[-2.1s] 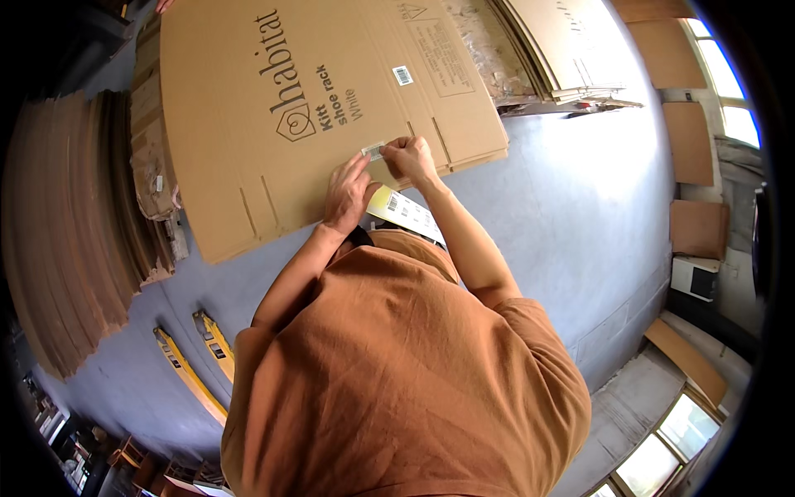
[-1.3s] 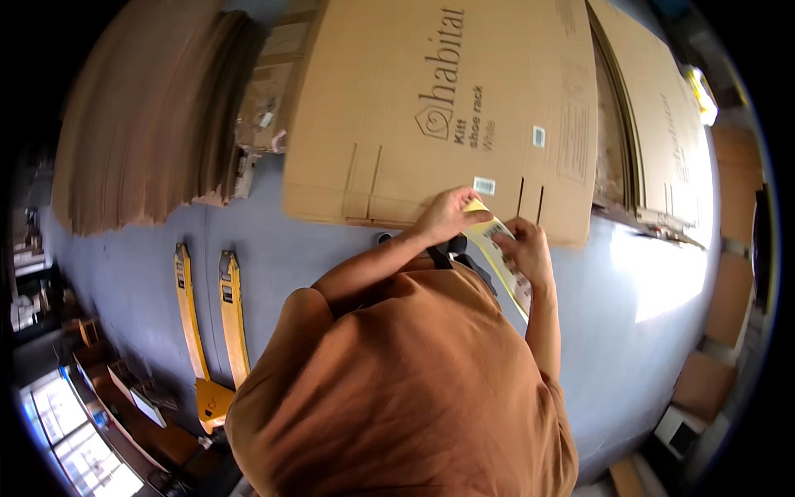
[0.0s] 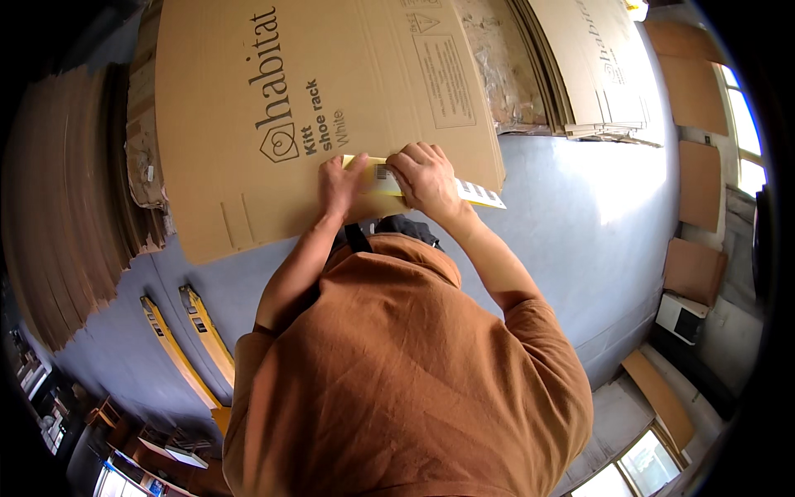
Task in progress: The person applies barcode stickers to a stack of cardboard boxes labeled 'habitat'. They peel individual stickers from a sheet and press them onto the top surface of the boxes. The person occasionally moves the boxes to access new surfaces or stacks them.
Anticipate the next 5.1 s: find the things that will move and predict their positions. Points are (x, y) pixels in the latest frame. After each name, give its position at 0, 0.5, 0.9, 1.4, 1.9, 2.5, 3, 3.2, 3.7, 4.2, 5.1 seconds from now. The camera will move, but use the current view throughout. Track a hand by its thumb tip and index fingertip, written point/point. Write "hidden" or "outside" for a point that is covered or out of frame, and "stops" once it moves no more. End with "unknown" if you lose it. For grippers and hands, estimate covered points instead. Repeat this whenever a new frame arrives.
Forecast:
narrow yellow sticker backing strip: (422, 183) (429, 208) (432, 205) (410, 244) (390, 251) (368, 221) (371, 222) (360, 229) (389, 206) (396, 177) (372, 222)
small barcode sticker: (383, 171) (399, 101) (396, 100) (398, 99) (398, 99) (398, 99) hidden hidden hidden hidden hidden
small barcode sticker: hidden (420, 107) (412, 109) (383, 156) (357, 175) (356, 181) (356, 181) (356, 181) hidden hidden hidden
small barcode sticker: hidden hidden hidden (402, 237) (392, 248) (367, 220) (368, 220) (361, 224) (381, 203) (396, 101) (400, 101)
small barcode sticker: hidden hidden hidden hidden hidden hidden hidden hidden hidden (417, 107) (383, 147)
left hand: (363, 153)/(361, 157) (399, 149)/(391, 147) (407, 146)/(397, 142) (366, 209)/(360, 206) (362, 214)/(355, 210) (319, 191)/(318, 191) (326, 196)/(318, 178) (356, 204)/(361, 189) (373, 174)/(372, 162) (387, 149)/(389, 129) (365, 193)/(366, 180)
right hand: (393, 169)/(393, 165) (403, 92)/(402, 93) (397, 95)/(402, 91) (396, 152)/(403, 135) (372, 168)/(379, 154) (382, 225)/(386, 206) (384, 226)/(387, 214) (380, 225)/(379, 216) (396, 202)/(398, 197) (404, 89)/(402, 92) (402, 143)/(404, 125)

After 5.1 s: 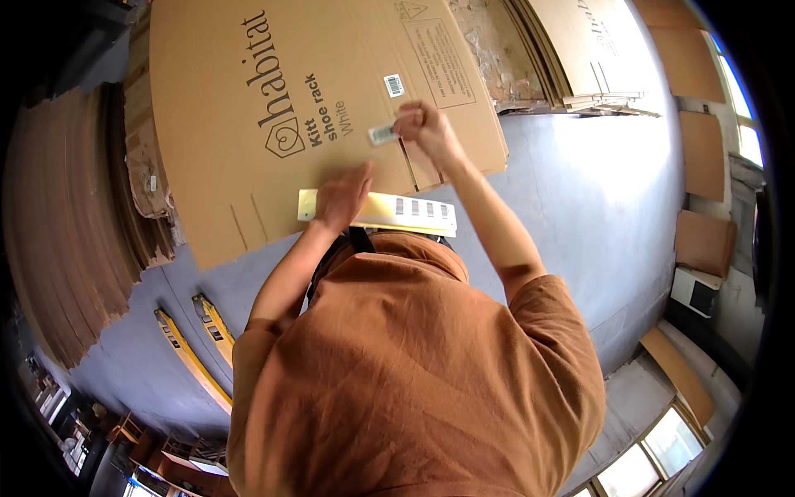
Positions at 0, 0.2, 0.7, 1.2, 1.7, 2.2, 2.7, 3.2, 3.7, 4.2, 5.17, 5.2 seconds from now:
narrow yellow sticker backing strip: (379, 210) (366, 222) (362, 217) (349, 215) (359, 203) (366, 169) (387, 141) (385, 152) (357, 224) (362, 214) (306, 200) (307, 200)
small barcode sticker: (383, 133) (361, 167) (357, 164) (357, 172) (357, 172) hidden hidden hidden hidden hidden hidden hidden
small barcode sticker: (400, 206) (388, 220) (381, 218) (372, 215) (375, 202) (392, 126) (396, 79) (397, 80) (397, 80) (397, 80) hidden hidden
small barcode sticker: hidden hidden hidden hidden hidden (410, 131) (414, 85) (391, 120) (364, 161) (360, 164) (645, 72) (645, 72)
left hand: (369, 181)/(369, 168) (354, 194)/(349, 190) (359, 192)/(354, 169) (335, 185)/(333, 163) (365, 179)/(372, 158) (366, 144)/(364, 140) (397, 116)/(396, 93) (399, 127)/(405, 107) (357, 196)/(351, 180) (364, 188)/(357, 163) (366, 168)/(353, 175) (368, 166)/(354, 173)
right hand: (401, 127)/(402, 110) (374, 161)/(380, 145) (367, 159)/(378, 144) (391, 211)/(392, 196) (390, 187)/(390, 180) (411, 116)/(409, 114) (400, 73)/(400, 77) (403, 67)/(419, 52) (381, 155)/(388, 143) (380, 149)/(396, 130) (386, 176)/(389, 169) (386, 173)/(390, 167)

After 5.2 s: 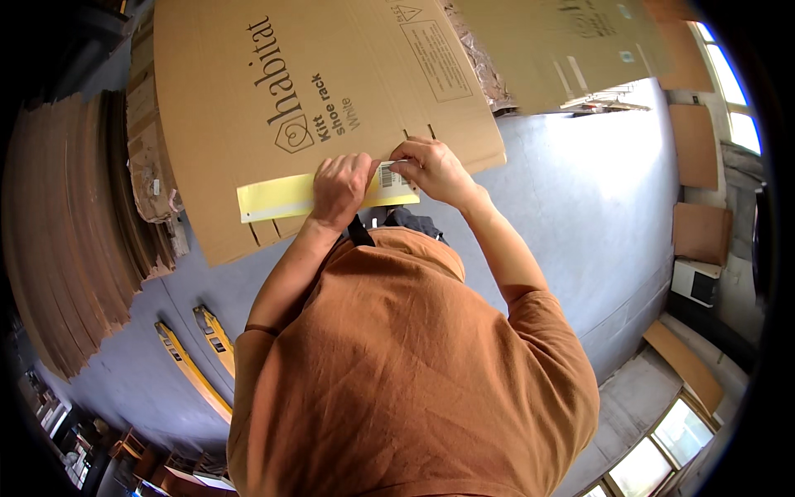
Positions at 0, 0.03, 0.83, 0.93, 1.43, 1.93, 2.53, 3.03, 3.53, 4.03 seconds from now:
narrow yellow sticker backing strip: (317, 194) (317, 194) (354, 151) (355, 152) (349, 178) (325, 224) (323, 219) (485, 276) (460, 399) (458, 350)
small barcode sticker: (386, 176) (387, 174) (396, 88) (395, 89) (399, 85) (399, 85) (399, 85) (399, 85) hidden hidden
small barcode sticker: hidden hidden (417, 87) (416, 89) (396, 121) (373, 161) (373, 166) (440, 156) hidden hidden
left hand: (375, 162)/(363, 169) (376, 160)/(363, 167) (402, 123)/(399, 100) (402, 122)/(400, 100) (397, 150)/(394, 131) (369, 199)/(371, 169) (367, 190)/(364, 169) (409, 274)/(429, 269) (404, 297)/(426, 306) (413, 303)/(439, 302)
right hand: (395, 168)/(398, 162) (395, 165)/(398, 159) (397, 79)/(397, 82) (397, 79)/(397, 83) (410, 76)/(426, 51) (385, 157)/(398, 134) (397, 148)/(419, 129) (451, 310)/(447, 304) (445, 406)/(447, 406) (463, 355)/(464, 351)

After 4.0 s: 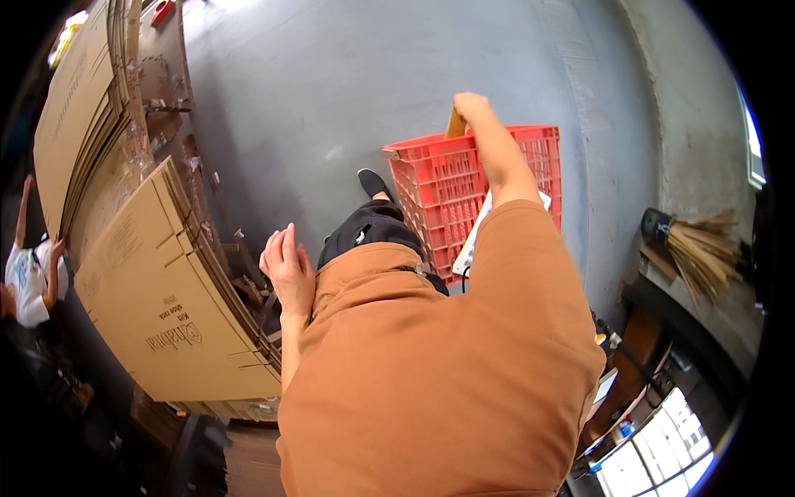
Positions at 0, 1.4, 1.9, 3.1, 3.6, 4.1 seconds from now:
full sheet of barcode stickers: (472, 246) (407, 121) (202, 330) (163, 323) (155, 319) (161, 314)
left hand: (300, 250)/(290, 226) (299, 177)/(322, 173) (200, 329)/(190, 312) (164, 322)/(163, 319) (166, 337)/(149, 345) (169, 334)/(155, 332)
right hand: (463, 116)/(460, 113) (423, 161)/(409, 141) (221, 310)/(158, 299) (142, 311)/(139, 322) (136, 295)/(141, 304) (150, 294)/(145, 304)

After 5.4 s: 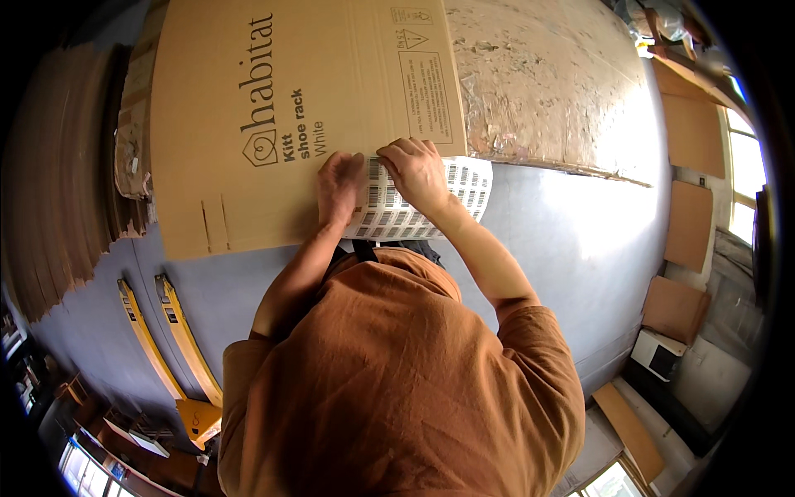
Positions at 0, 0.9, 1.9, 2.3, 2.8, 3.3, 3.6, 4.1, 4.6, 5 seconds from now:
full sheet of barcode stickers: (410, 201) (426, 205) (362, 240) (348, 243) (351, 238) (233, 181) (233, 187) (419, 184) (365, 200) (356, 204)
flattened habitat cardboard box: (298, 106) (298, 106) (298, 106) (298, 106) (298, 106) (301, 97) (313, 99) (513, 92) (609, 103) (609, 103)
small barcode sticker: (374, 169) (376, 121) (376, 119) (376, 119) (376, 119) (376, 119) (385, 111) (586, 141) hidden hidden
small barcode sticker: hidden (397, 128) (347, 186) (331, 181) (332, 181) (330, 182) (334, 188) (556, 189) hidden hidden
left hand: (359, 157)/(359, 169) (403, 170)/(396, 164) (347, 240)/(344, 235) (335, 223)/(332, 215) (334, 214)/(332, 205) (169, 207)/(172, 211) (167, 208)/(169, 214) (337, 156)/(336, 164) (303, 169)/(300, 179) (296, 174)/(294, 186)
right hand: (386, 161)/(384, 154) (384, 111)/(381, 113) (356, 185)/(371, 167) (342, 178)/(356, 160) (345, 175)/(361, 154) (451, 175)/(469, 166) (496, 161)/(507, 158) (639, 192)/(651, 196) (364, 176)/(361, 158) (350, 179)/(347, 169)

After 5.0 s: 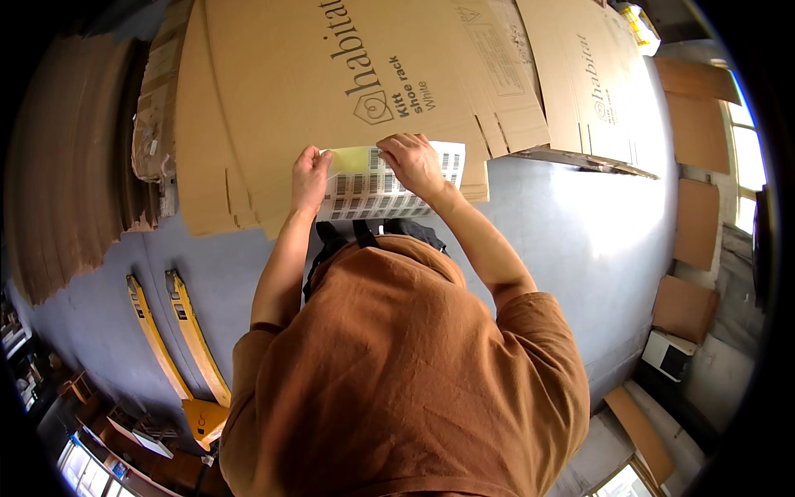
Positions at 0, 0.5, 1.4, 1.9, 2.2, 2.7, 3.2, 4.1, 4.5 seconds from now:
full sheet of barcode stickers: (389, 181) (393, 184) (366, 191) (427, 184) (429, 186) (450, 188) (447, 185) (424, 194) (416, 200)
small barcode sticker: hidden hidden hidden hidden (433, 155) (462, 97) (448, 102) stops
left hand: (328, 152)/(325, 164) (336, 147)/(331, 162) (299, 148)/(297, 157) (392, 166)/(389, 157) (398, 156)/(397, 159) (424, 158)/(418, 155) (435, 148)/(430, 146) (389, 176)/(388, 179) (388, 178)/(387, 178)
right hand: (384, 155)/(382, 146) (387, 153)/(387, 147) (380, 170)/(380, 157) (431, 155)/(426, 148) (434, 157)/(427, 145) (459, 89)/(456, 88) (437, 102)/(437, 98) (416, 188)/(414, 182) (412, 195)/(407, 187)

